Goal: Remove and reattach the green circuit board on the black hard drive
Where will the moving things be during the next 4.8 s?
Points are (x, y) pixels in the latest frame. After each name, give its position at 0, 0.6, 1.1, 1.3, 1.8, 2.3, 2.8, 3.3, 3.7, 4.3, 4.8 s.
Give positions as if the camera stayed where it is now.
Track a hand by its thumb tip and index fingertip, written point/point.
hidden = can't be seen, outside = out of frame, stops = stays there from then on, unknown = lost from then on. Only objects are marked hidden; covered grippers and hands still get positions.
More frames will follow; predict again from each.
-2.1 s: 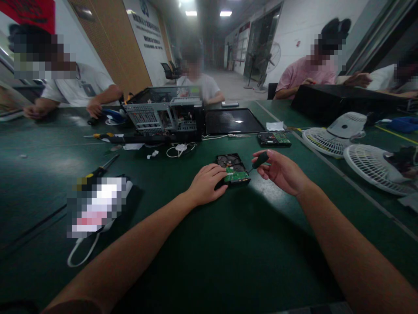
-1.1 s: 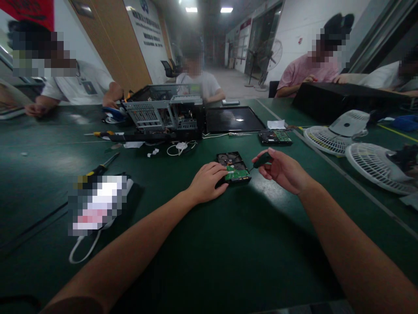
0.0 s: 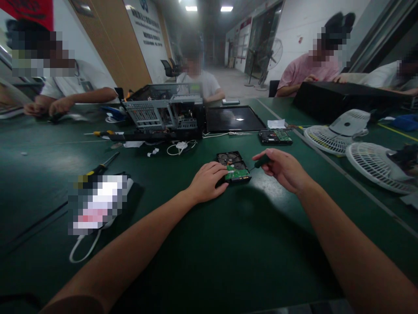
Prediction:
right hand: (265, 151)/(259, 158) (270, 145)/(260, 155) (275, 145)/(259, 154) (272, 147)/(260, 154) (268, 152)/(258, 158) (267, 149)/(257, 153) (267, 150)/(263, 152) (266, 153)/(259, 155) (268, 147)/(258, 155) (267, 149)/(262, 154) (266, 152)/(258, 154)

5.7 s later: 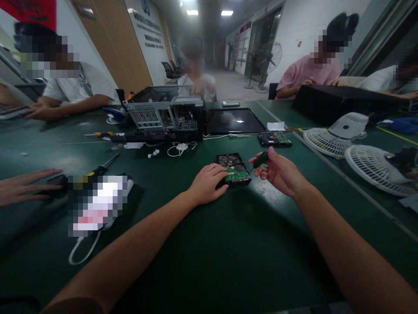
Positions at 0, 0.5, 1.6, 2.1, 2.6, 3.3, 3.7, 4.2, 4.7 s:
right hand: (268, 148)/(258, 156) (262, 153)/(260, 159) (266, 149)/(255, 157) (265, 152)/(255, 158) (267, 149)/(260, 156) (265, 151)/(260, 157) (270, 146)/(258, 152) (263, 155)/(261, 158) (266, 153)/(261, 158)

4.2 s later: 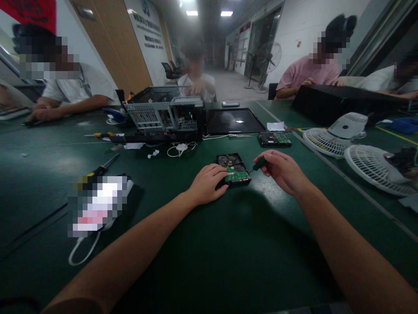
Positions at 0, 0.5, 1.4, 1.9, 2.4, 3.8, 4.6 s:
right hand: (263, 155)/(261, 158) (266, 153)/(261, 158) (266, 150)/(257, 153) (262, 153)/(257, 160) (271, 146)/(258, 157) (267, 149)/(257, 153) (258, 158)/(258, 152)

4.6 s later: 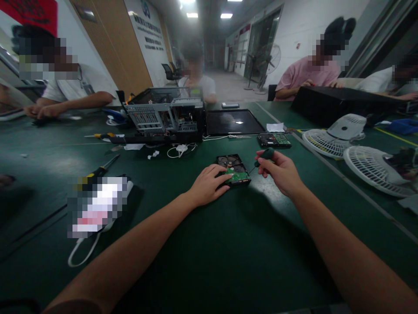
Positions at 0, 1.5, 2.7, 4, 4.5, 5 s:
black hard drive: (233, 169) (232, 166) (234, 167) (233, 173) (234, 173) (247, 176)
green-handled screwdriver: (261, 160) (256, 159) (264, 182) (258, 194) stops
left hand: (228, 186)/(232, 175) (225, 181)/(227, 169) (244, 184)/(223, 157) (229, 190)/(230, 157) (237, 186)/(231, 155) (245, 193)/(249, 148)
right hand: (258, 159)/(258, 153) (253, 164)/(260, 149) (259, 178)/(264, 172) unknown

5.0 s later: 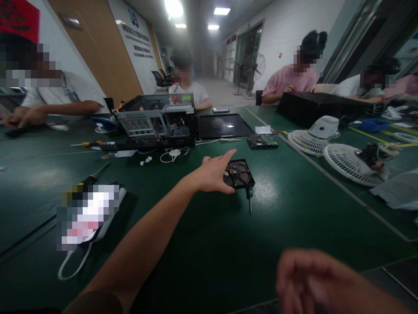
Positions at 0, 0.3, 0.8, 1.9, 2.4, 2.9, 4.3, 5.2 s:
black hard drive: (237, 174) (251, 187) (256, 206) (295, 154) (296, 154) (297, 153) (223, 189) (218, 188)
green circuit board: hidden hidden hidden (288, 151) (278, 154) (268, 157) stops
green-handled screwdriver: (250, 194) (250, 194) hidden (248, 196) (245, 189) (237, 181) (219, 147) (243, 159)
left hand: (236, 190)/(237, 149) (245, 204)/(256, 155) (242, 215)/(270, 176) (250, 194)/(246, 187) (250, 190)/(242, 185) (244, 180)/(238, 180) (221, 155)/(221, 151) (240, 178)/(240, 158)
right hand: (290, 238)/(273, 259) (277, 175)/(257, 193) (263, 183)/(241, 201) (308, 147)/(295, 149) unknown

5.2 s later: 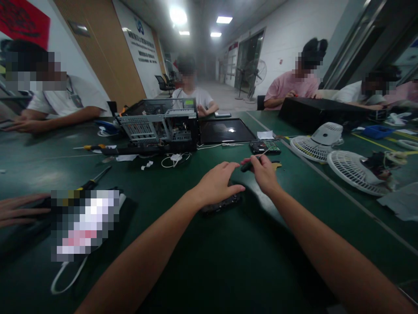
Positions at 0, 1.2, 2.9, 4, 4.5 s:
green circuit board: (276, 165) (280, 161) (235, 167) (232, 166) (235, 180)
green-handled screwdriver: (247, 167) (288, 173) (285, 150) (276, 159) (257, 175)
left hand: (244, 187)/(243, 166) (235, 182)/(236, 161) (230, 172)/(229, 171) (227, 167)/(230, 162) (230, 174)/(234, 168)
right hand: (253, 156)/(252, 159) (282, 154)/(280, 156) (278, 158)/(275, 157) (268, 158)/(265, 155) (240, 176)/(238, 170)

